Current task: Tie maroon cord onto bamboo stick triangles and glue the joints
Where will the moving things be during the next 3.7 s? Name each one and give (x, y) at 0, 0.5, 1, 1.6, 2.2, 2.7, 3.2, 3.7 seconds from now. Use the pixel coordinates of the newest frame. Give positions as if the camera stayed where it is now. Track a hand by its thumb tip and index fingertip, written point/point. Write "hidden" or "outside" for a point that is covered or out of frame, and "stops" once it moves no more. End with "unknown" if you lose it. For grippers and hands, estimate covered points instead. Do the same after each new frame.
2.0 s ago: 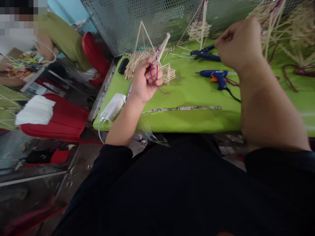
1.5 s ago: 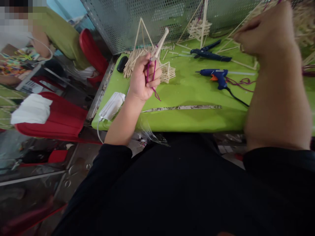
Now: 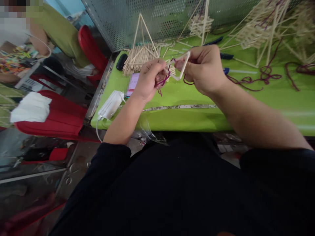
bamboo stick triangle with maroon cord: (179, 66) (165, 50) (164, 48) (164, 50) (170, 56) (178, 66) (175, 61) (162, 51)
loose maroon cord: (188, 81) (214, 50) (199, 70) (195, 74) (195, 77) (184, 84) (193, 72) hidden
left hand: (163, 52)/(159, 74) (146, 40)/(148, 70) (144, 40)/(148, 70) (142, 45)/(149, 68) (155, 49)/(153, 70) (165, 58)/(159, 74) (162, 56)/(157, 73) (142, 43)/(149, 69)
right hand: (171, 67)/(177, 70) (212, 27)/(222, 35) (185, 51)/(188, 56) (187, 60)/(190, 66) (177, 69)/(181, 60) (167, 67)/(174, 72) (187, 50)/(190, 54) unknown

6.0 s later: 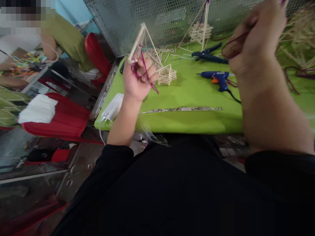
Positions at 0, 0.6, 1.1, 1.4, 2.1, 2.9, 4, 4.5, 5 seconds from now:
bamboo stick triangle with maroon cord: (137, 45) (164, 62) (176, 73) (172, 70) (117, 42) (124, 44) (132, 47) (134, 47) (135, 48)
loose maroon cord: (233, 43) (191, 85) (187, 91) (194, 85) (223, 55) (206, 78) (200, 80) (198, 83) (195, 80)
left hand: (129, 43)/(138, 68) (150, 60)/(151, 76) (165, 59)/(162, 83) (156, 58)/(157, 81) (115, 48)/(129, 64) (118, 49)/(132, 65) (124, 47)/(136, 68) (126, 49)/(135, 69) (129, 50)/(135, 69)
right hand: outside/(250, 23) (175, 69)/(177, 65) (171, 75)/(176, 78) (180, 66)/(184, 71) (216, 22)/(220, 40) (189, 77)/(184, 69) (183, 72)/(191, 74) (183, 82)/(186, 78) (180, 68)/(197, 75)

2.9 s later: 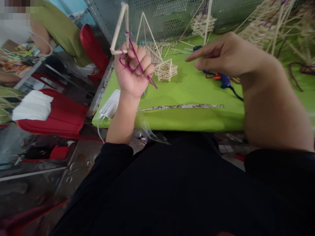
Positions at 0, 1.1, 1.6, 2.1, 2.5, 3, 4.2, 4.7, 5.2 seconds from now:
bamboo stick triangle with maroon cord: (122, 34) (131, 38) (133, 38) (134, 40) (143, 42) (171, 60) (154, 45) (171, 62) (160, 57)
loose maroon cord: (209, 73) (203, 76) (200, 79) (198, 76) (196, 81) (192, 88) (207, 73) (188, 93) (221, 61)
left hand: (116, 40)/(131, 58) (122, 38)/(135, 62) (125, 41)/(134, 63) (127, 41)/(134, 63) (134, 44)/(137, 64) (158, 54)/(155, 72) (145, 49)/(148, 68) (157, 54)/(158, 76) (151, 58)/(151, 74)
right hand: (192, 72)/(186, 64) (186, 66)/(193, 68) (184, 78)/(189, 73) (182, 63)/(200, 70) (183, 71)/(189, 70) (172, 73)/(176, 69) (204, 27)/(210, 36) (168, 71)/(172, 72) outside/(249, 15)

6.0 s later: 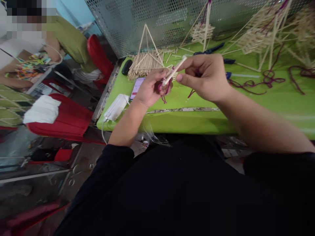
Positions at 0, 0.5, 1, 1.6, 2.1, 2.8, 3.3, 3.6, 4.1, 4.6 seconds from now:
bamboo stick triangle with maroon cord: (174, 71) (162, 64) (163, 65) (169, 68) (167, 67) (169, 69) (165, 66) (169, 69) (168, 69) (166, 67)
loose maroon cord: (191, 93) (233, 59) (219, 71) (201, 86) (226, 64) (198, 91) (229, 62) (193, 99) (203, 83) (221, 69)
left hand: (162, 65)/(161, 81) (151, 64)/(153, 79) (155, 62)/(154, 80) (157, 62)/(157, 81) (155, 62)/(156, 79) (161, 66)/(158, 82) (154, 66)/(154, 80) (155, 64)/(158, 81) (159, 65)/(156, 81) (153, 66)/(155, 80)
right hand: (173, 79)/(178, 74) outside/(271, 7) unknown

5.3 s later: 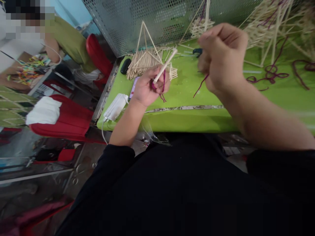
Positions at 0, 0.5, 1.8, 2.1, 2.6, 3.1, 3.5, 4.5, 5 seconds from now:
loose maroon cord: (202, 83) hidden (216, 72) (193, 94) (201, 84) (219, 68) (192, 100) (200, 87) (204, 81)

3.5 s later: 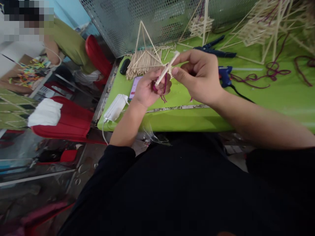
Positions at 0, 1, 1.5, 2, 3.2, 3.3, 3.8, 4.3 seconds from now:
bamboo stick triangle with maroon cord: (167, 69) (164, 67) (164, 68) (164, 68) (164, 68) (164, 68) (163, 68) (160, 64)
loose maroon cord: (191, 99) (199, 86) (203, 80) (209, 73) (207, 74) (201, 82) (206, 78) (209, 71)
right hand: (167, 70)/(173, 69) (160, 68)/(175, 62) (208, 23)/(212, 38) (180, 40)/(191, 47) (195, 31)/(200, 32) (172, 53)/(181, 44) (217, 8)/(217, 32) outside/(223, 13)

